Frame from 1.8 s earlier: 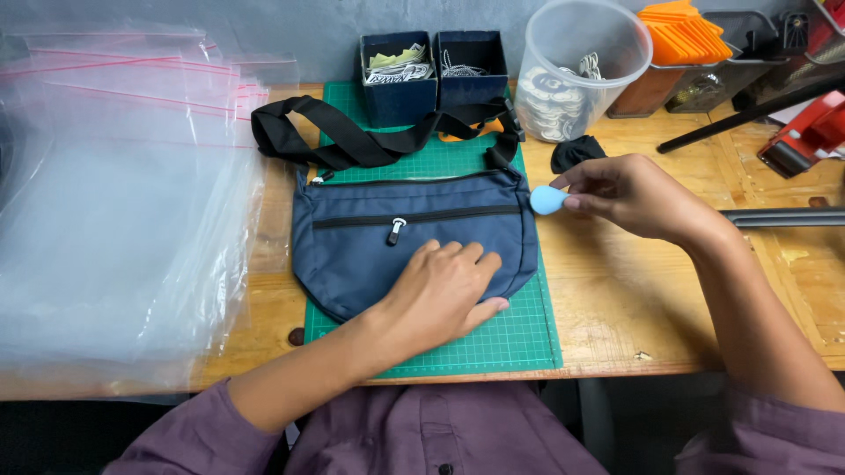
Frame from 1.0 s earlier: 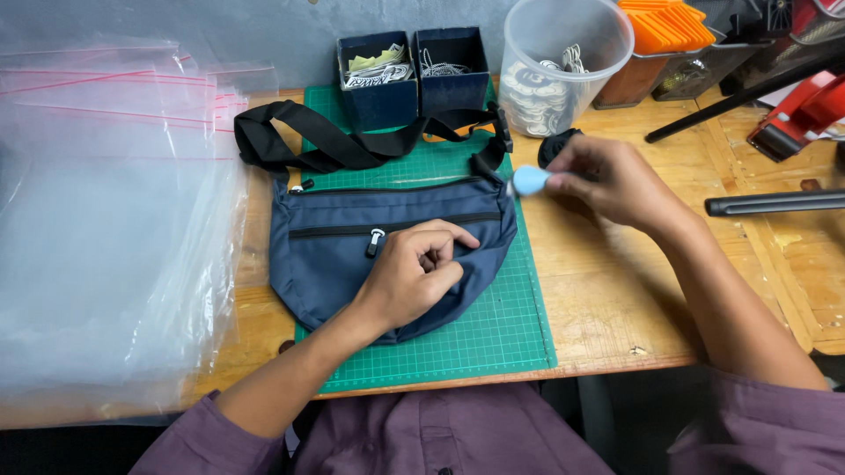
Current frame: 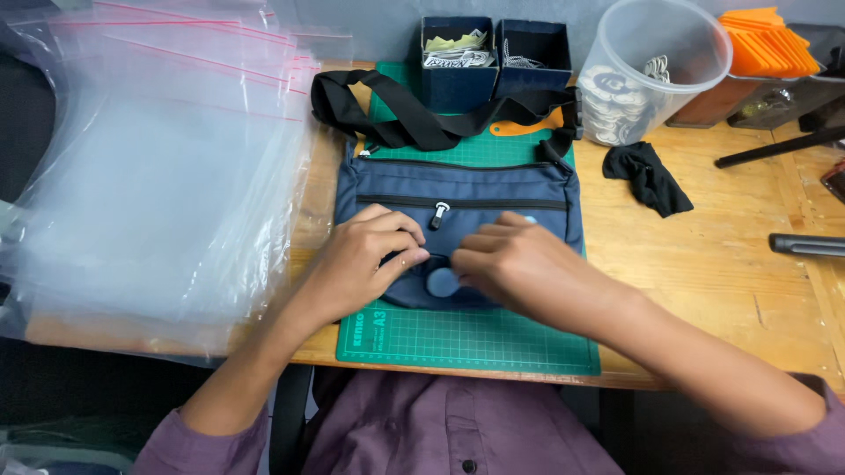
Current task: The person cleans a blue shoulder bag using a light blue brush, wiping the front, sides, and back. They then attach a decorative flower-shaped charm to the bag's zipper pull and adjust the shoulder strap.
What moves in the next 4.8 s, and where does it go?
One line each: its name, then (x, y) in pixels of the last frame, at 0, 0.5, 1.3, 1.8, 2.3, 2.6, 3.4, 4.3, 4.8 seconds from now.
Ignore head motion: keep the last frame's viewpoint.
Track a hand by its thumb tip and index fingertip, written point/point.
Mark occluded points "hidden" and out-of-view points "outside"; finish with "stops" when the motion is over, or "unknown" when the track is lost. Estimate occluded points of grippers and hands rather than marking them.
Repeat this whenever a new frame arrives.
navy blue shoulder bag: (457, 232) (450, 227) (459, 242) (457, 246) (470, 147) (593, 212) (454, 260) (455, 268) (456, 268)
light blue brush: (454, 274) (372, 269) (600, 172) (635, 195) (709, 197) stops
left hand: (424, 253)/(412, 264) (306, 227)/(328, 171) (359, 223)/(333, 202) (349, 187)/(315, 215) (474, 92)/(470, 108) (577, 279)/(593, 248) (357, 174)/(349, 119) (520, 211)/(523, 180) (536, 191)/(540, 183)
right hand: (460, 274)/(470, 280) (388, 269)/(391, 266) (614, 177)/(605, 180) (645, 197)/(633, 190) (688, 153)/(544, 97) (671, 148)/(606, 100) (547, 204)/(563, 194) (553, 202)/(547, 166) (560, 179)/(560, 170)

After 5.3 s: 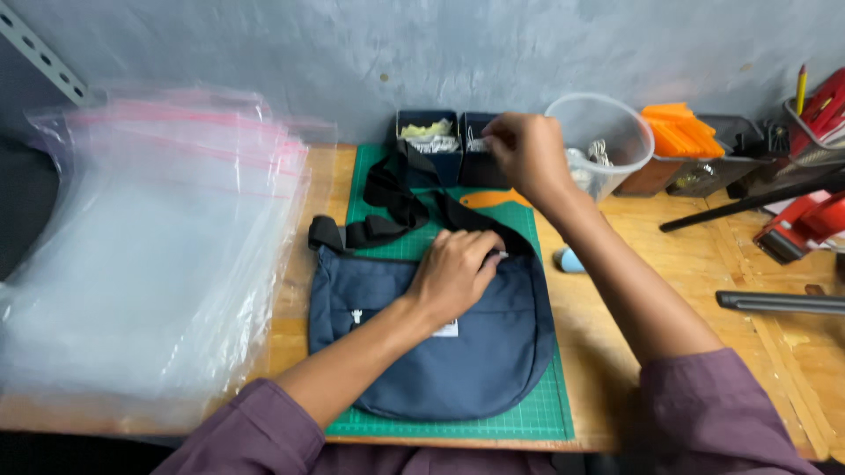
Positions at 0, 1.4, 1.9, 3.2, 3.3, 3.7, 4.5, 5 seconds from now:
small metal fastener pin: hidden hidden hidden (506, 233) (514, 232) (516, 242) stops
dark box of metal pins: (481, 149) (481, 149) (499, 166) (496, 154) stops
right hand: (491, 138)/(488, 132) (538, 186)/(513, 170) (499, 201)/(496, 195) (510, 235)/(512, 227) (518, 232)/(518, 227) (522, 243)/(521, 238) (529, 245)/(525, 243) (526, 250)/(524, 248)

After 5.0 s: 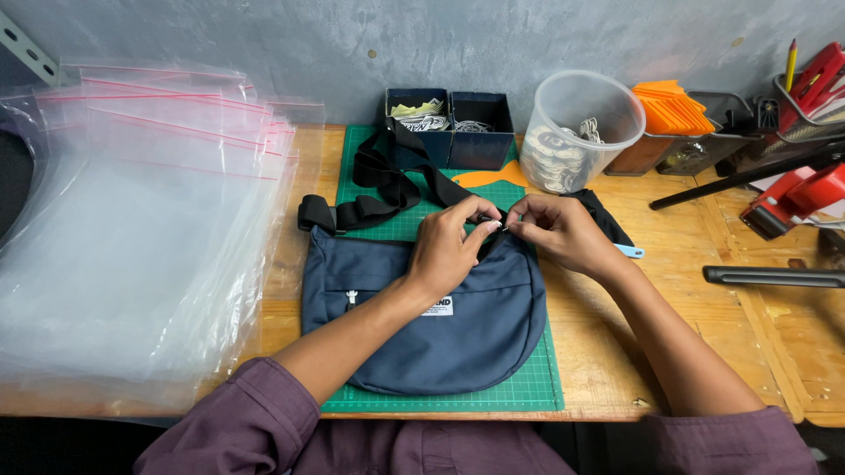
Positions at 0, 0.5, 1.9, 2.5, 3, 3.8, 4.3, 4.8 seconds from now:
left hand: (493, 224)/(498, 217) (495, 226)/(499, 217) (505, 239)/(511, 215) (514, 231)/(512, 216) (508, 230)/(512, 218) (507, 231)/(509, 223) (512, 227)/(511, 219) (513, 224)/(509, 222)
right hand: (512, 228)/(510, 226) (510, 230)/(508, 233) (513, 222)/(502, 221) (513, 219)/(497, 201) (532, 219)/(530, 212) (506, 220)/(506, 215) (511, 209)/(517, 209) (586, 99)/(586, 94)

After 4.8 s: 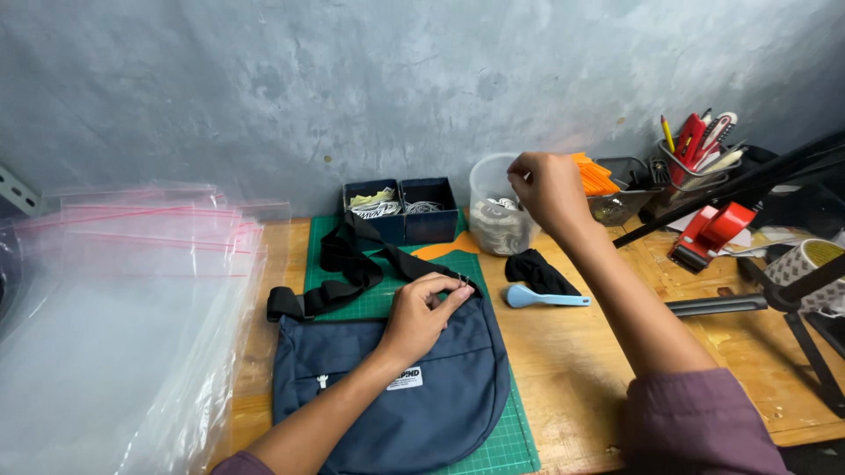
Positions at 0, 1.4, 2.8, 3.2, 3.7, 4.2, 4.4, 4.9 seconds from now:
right hand: (514, 178)/(513, 174) (494, 193)/(496, 172) (488, 275)/(481, 261) (488, 276)/(484, 260) (491, 273)/(488, 254) (489, 276)/(484, 255) (491, 272)/(487, 250) (490, 275)/(493, 260)

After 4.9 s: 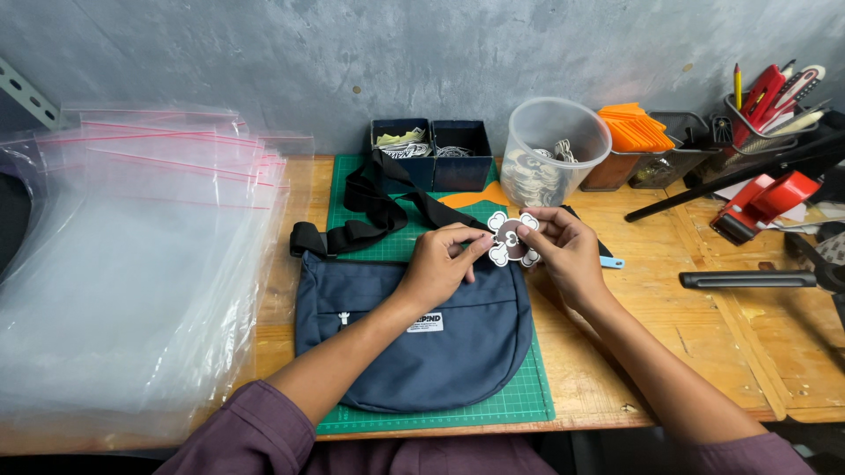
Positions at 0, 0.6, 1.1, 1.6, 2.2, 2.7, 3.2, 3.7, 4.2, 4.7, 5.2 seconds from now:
brown and white flower-shaped charm: (514, 239) (501, 251) (496, 271) (495, 274) (495, 271) (493, 271) (491, 273) (499, 274) (485, 276) stops
left hand: (487, 241)/(492, 236) (479, 239)/(483, 230) (483, 228)/(484, 222) (496, 243)/(496, 233) (490, 238)/(491, 220) (487, 238)/(495, 226) (491, 242)/(489, 226) (498, 243)/(507, 228) (494, 240)/(499, 230) (493, 244)/(499, 235) (491, 260)/(501, 231)
right hand: (518, 228)/(523, 213) (510, 243)/(521, 232) (509, 270)/(525, 275) (491, 245)/(490, 235) (492, 243)/(492, 237) (492, 242)/(494, 237) (490, 250)/(491, 245) (501, 234)/(499, 231) (498, 242)/(498, 210) (514, 236)/(503, 238) (509, 233)/(512, 233)

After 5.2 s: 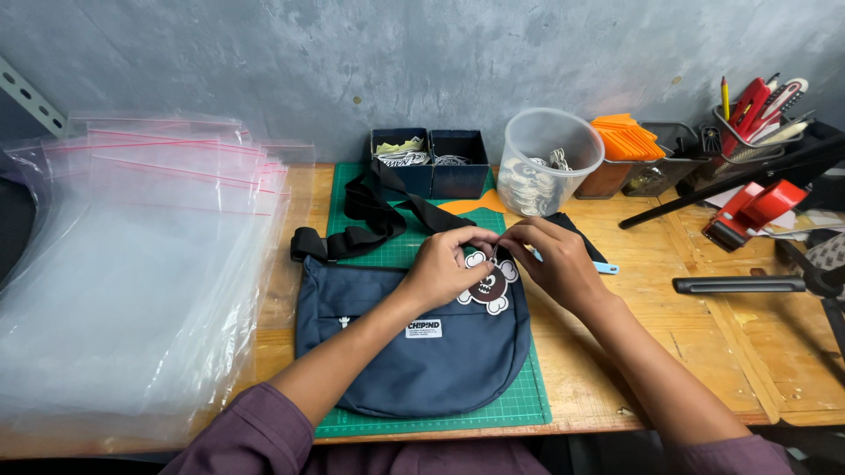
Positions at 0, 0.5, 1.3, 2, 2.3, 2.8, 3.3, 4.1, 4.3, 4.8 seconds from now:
left hand: (488, 266)/(498, 237) (491, 255)/(488, 240) (485, 262)/(480, 258) (484, 260)/(482, 257) (484, 260)/(484, 259) (485, 258)/(490, 259) (489, 256)/(490, 250) stops
right hand: (506, 240)/(509, 240) (496, 247)/(498, 245) (497, 252)/(500, 250) (495, 257)/(496, 254) stops

